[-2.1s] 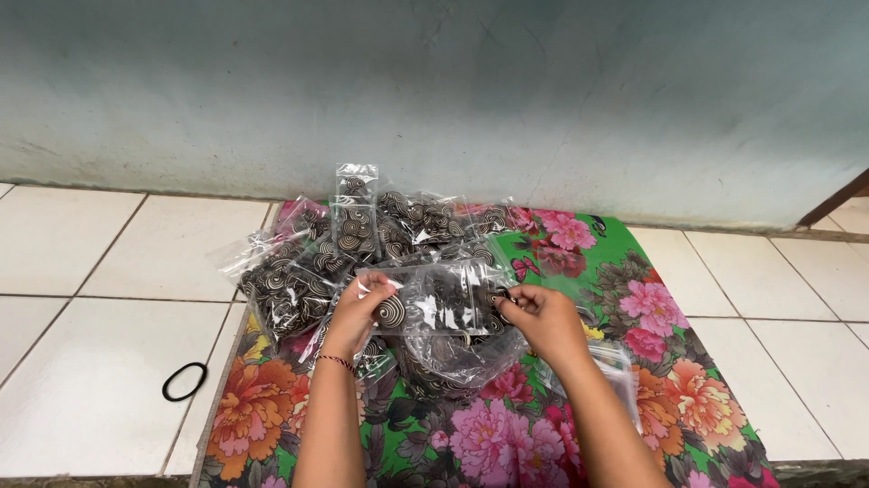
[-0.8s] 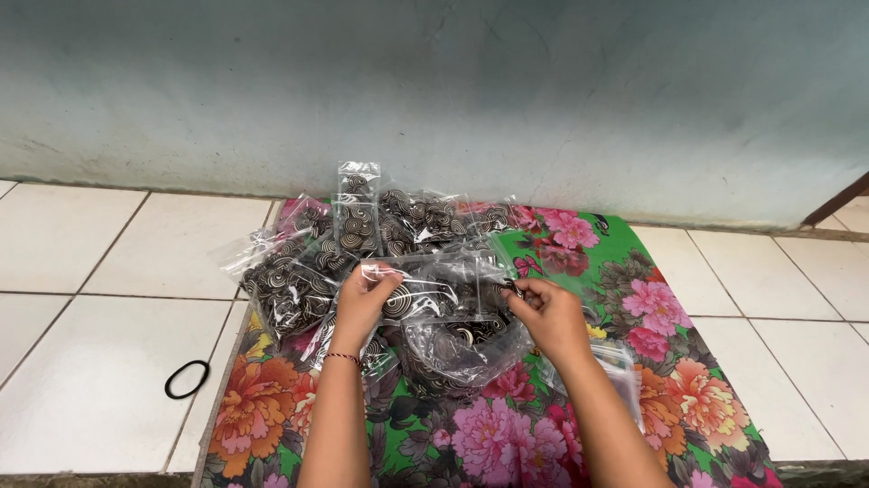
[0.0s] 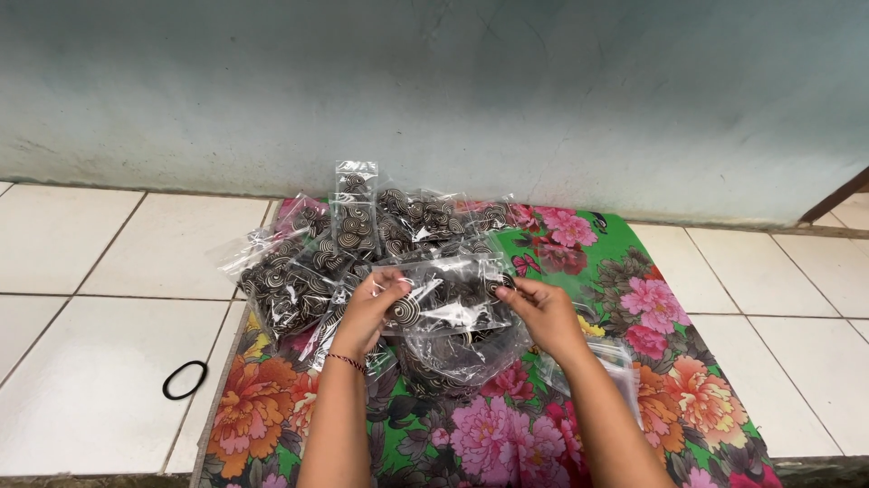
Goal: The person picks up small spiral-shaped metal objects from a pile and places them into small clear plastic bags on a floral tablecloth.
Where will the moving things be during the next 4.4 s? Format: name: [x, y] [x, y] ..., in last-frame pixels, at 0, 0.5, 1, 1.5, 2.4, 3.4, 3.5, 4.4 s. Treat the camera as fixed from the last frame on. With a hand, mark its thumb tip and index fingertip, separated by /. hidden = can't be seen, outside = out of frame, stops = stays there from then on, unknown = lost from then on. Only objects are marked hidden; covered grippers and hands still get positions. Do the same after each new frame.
small clear zip bag: [443, 294] [442, 298] [445, 299] [446, 301] [453, 302] [471, 296] [450, 306] [422, 308]
dark spiral metal piece: [403, 310] [403, 313] [405, 314] [409, 316] [416, 318] [450, 339] [454, 342] [440, 363]
dark spiral metal piece: [500, 285] [491, 296] [480, 296] [478, 301] [486, 307] [477, 290] [431, 283] [410, 306]
left hand: [407, 287]/[398, 278] [410, 288]/[402, 280] [409, 288]/[402, 279] [415, 286]/[409, 279] [416, 296]/[405, 278] [501, 325]/[466, 258] [476, 292]/[431, 247] [375, 272]/[442, 243]
right hand: [510, 292]/[506, 279] [499, 308]/[492, 301] [494, 312]/[492, 300] [486, 310]/[490, 297] [507, 302]/[496, 284] [511, 296]/[502, 279] [531, 284]/[519, 270] [468, 346]/[457, 295]

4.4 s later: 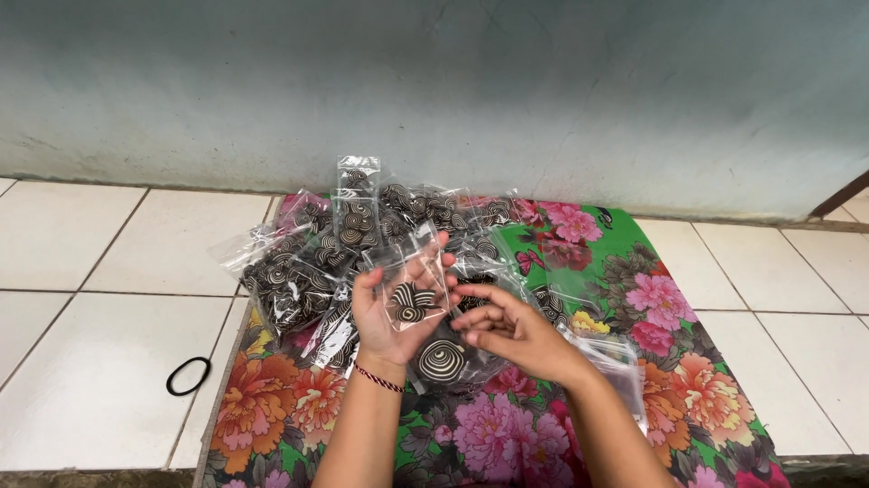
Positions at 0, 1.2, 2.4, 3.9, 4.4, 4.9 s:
small clear zip bag: [424, 305] [455, 276] [466, 293] [472, 287] [479, 290] [458, 272]
dark spiral metal piece: [441, 361] [414, 298] [422, 295] [436, 280] hidden hidden
dark spiral metal piece: [411, 302] [456, 288] [466, 295] [474, 288] hidden hidden
left hand: [376, 269]/[444, 239] [431, 321]/[438, 275] [431, 314]/[433, 286] [435, 297]/[424, 275] [527, 322]/[508, 265] [483, 292]/[434, 241]
right hand: [470, 343]/[459, 292] [531, 262]/[529, 253] [504, 305]/[502, 301] [515, 304]/[510, 307] [508, 314]/[503, 295] [533, 303]/[531, 300]

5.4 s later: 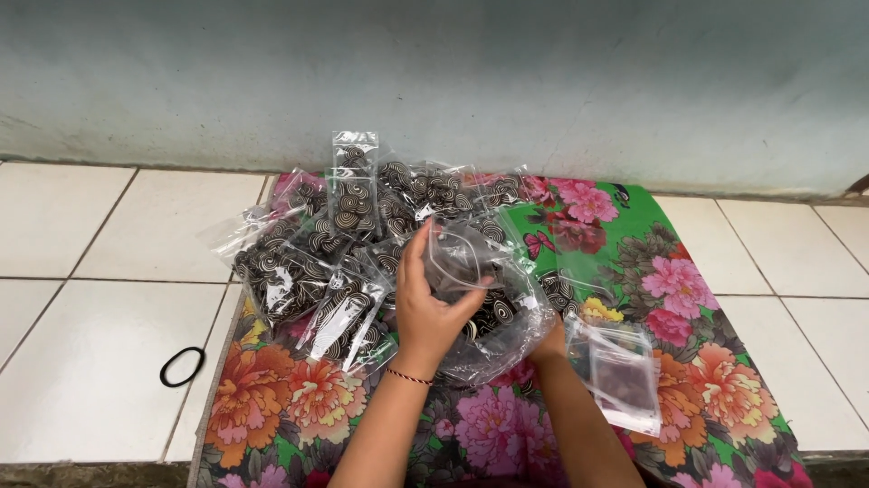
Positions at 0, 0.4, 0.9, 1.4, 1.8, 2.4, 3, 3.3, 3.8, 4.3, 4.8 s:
small clear zip bag: [456, 260] [458, 262] [465, 264] [451, 262] [449, 266] [446, 275] [441, 277] [453, 280] [457, 281] [458, 281] [435, 277]
dark spiral metal piece: hidden hidden hidden hidden hidden hidden [476, 289] [491, 276] [477, 283] [466, 285] [456, 288]
left hand: [488, 284]/[430, 228] [487, 286]/[428, 229] [490, 291]/[434, 229] [485, 286]/[421, 228] [485, 287]/[420, 229] [436, 298]/[440, 233] [436, 313]/[430, 240] [443, 320]/[438, 243] [452, 320]/[446, 246] [465, 325]/[445, 244] [391, 288]/[374, 270]
right hand: [521, 317]/[522, 316] [546, 293]/[548, 292] outside [498, 313]/[493, 304] [551, 282]/[550, 278] [476, 315]/[466, 306] [471, 305]/[469, 292] [500, 268]/[490, 257] [483, 277]/[475, 264] [477, 282]/[475, 299] [482, 291]/[476, 271]

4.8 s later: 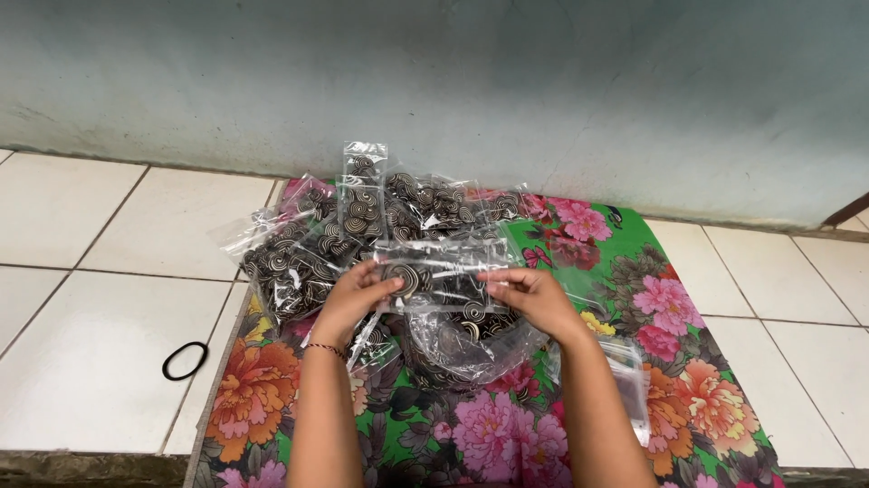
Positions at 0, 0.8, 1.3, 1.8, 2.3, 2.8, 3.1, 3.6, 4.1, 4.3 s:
small clear zip bag: [441, 275] [443, 240] [443, 248] [450, 256] [449, 256] [456, 258] [456, 257] [477, 269] [434, 238] [435, 238]
dark spiral metal piece: [403, 279] [397, 228] [396, 235] [415, 233] [414, 235] [422, 232] [421, 233] [440, 251] [391, 247] [392, 247]
dark spiral metal piece: [428, 281] [423, 240] [423, 248] hidden hidden hidden hidden hidden [416, 246] [417, 248]
dark spiral metal piece: [460, 286] [466, 287] [470, 288] [454, 279] [450, 279] [457, 269] [459, 272] [473, 278] hidden hidden
left hand: [400, 283]/[383, 268] [398, 249]/[392, 240] [406, 258]/[403, 250] [416, 259]/[415, 259] [419, 263]/[415, 260] [437, 270]/[421, 254] [438, 267]/[425, 256] [418, 259]/[423, 251] [390, 255]/[390, 264] [389, 254]/[389, 264]
right hand: [485, 289]/[480, 271] [480, 291]/[488, 250] [482, 291]/[478, 273] [470, 287]/[457, 279] [477, 294]/[459, 282] [470, 293]/[470, 282] [480, 290]/[476, 275] [503, 302]/[505, 279] [487, 304]/[469, 290] [478, 312]/[474, 301]

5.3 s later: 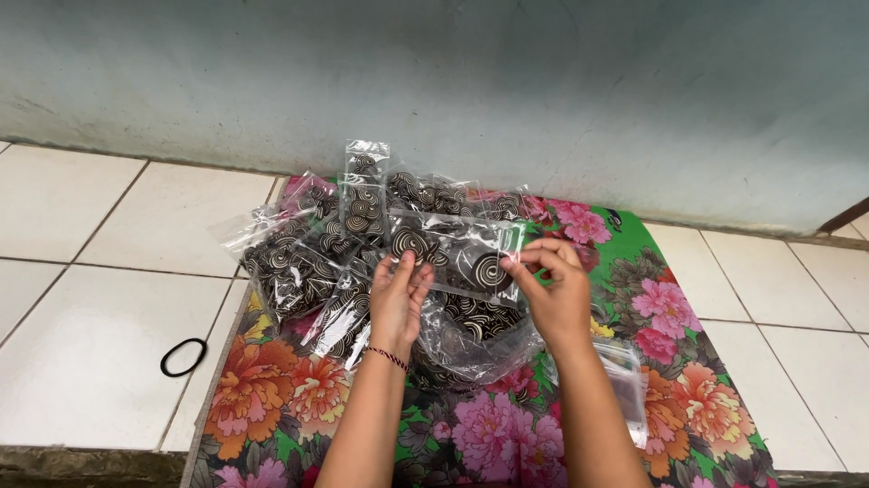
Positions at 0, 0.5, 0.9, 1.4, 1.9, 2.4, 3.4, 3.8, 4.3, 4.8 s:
small clear zip bag: [455, 256] [463, 261] [463, 256] [453, 255] [452, 253] [452, 257] [443, 257] [435, 257] stops
dark spiral metal piece: [410, 245] [425, 235] [429, 226] [423, 224] [420, 224] [420, 229] [413, 232] stops
dark spiral metal piece: [436, 253] [455, 255] [448, 253] [443, 248] [440, 245] [440, 250] hidden hidden hidden hidden
dark spiral metal piece: [490, 271] [481, 274] [478, 272] [459, 268] [456, 264] [457, 272] [447, 265] [436, 266] [436, 271] [428, 264]
left hand: [407, 253]/[399, 256] [418, 257]/[410, 256] [423, 256]/[416, 251] [429, 260]/[417, 248] [424, 259]/[408, 244] [423, 263]/[401, 249] [433, 270]/[396, 253] [429, 272]/[390, 253] stops
right hand: [507, 263]/[517, 256] [502, 278]/[503, 254] [495, 287]/[501, 264] [476, 286]/[483, 260] [472, 281]/[478, 249] [471, 289]/[476, 261] [463, 282]/[453, 268] [455, 285]/[457, 264] [455, 280]/[456, 266] [450, 287]/[449, 267]

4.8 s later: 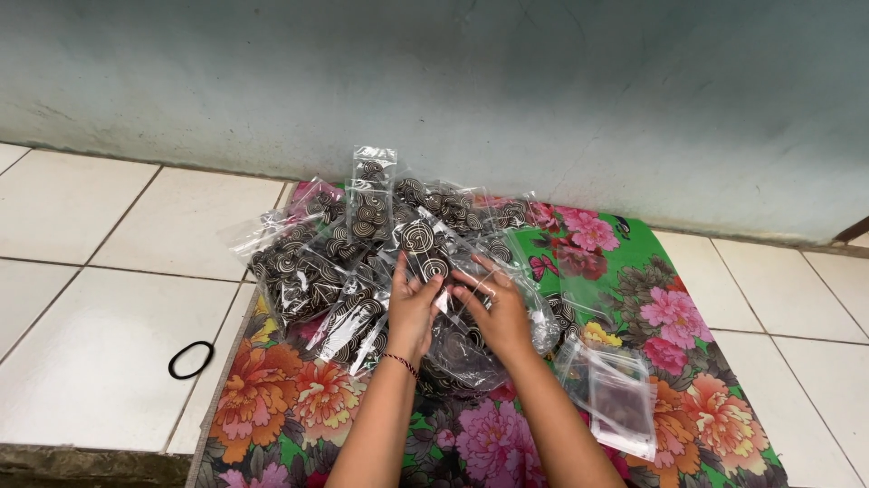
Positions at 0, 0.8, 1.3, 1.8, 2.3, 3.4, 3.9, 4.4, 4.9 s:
small clear zip bag: [440, 266] [437, 264] [436, 266] [436, 272] [441, 272] [442, 273] [440, 270] [442, 272] [444, 284]
dark spiral metal piece: [434, 270] [427, 263] [426, 260] [420, 271] [426, 267] [423, 267] [417, 260] [423, 256] [405, 284]
left hand: [434, 281]/[399, 262] [442, 285]/[408, 261] [449, 286]/[427, 269] [413, 275]/[376, 247] [430, 291]/[396, 254] [440, 294]/[409, 257] [426, 283]/[392, 248] [437, 293]/[417, 260] [375, 269]/[391, 262]
right hand: [457, 293]/[456, 273] [463, 299]/[446, 271] [463, 303]/[446, 278] [471, 310]/[438, 276] [467, 311]/[442, 290] [470, 313]/[448, 278] [471, 312]/[452, 286] [469, 311]/[447, 282] [481, 314]/[469, 288]

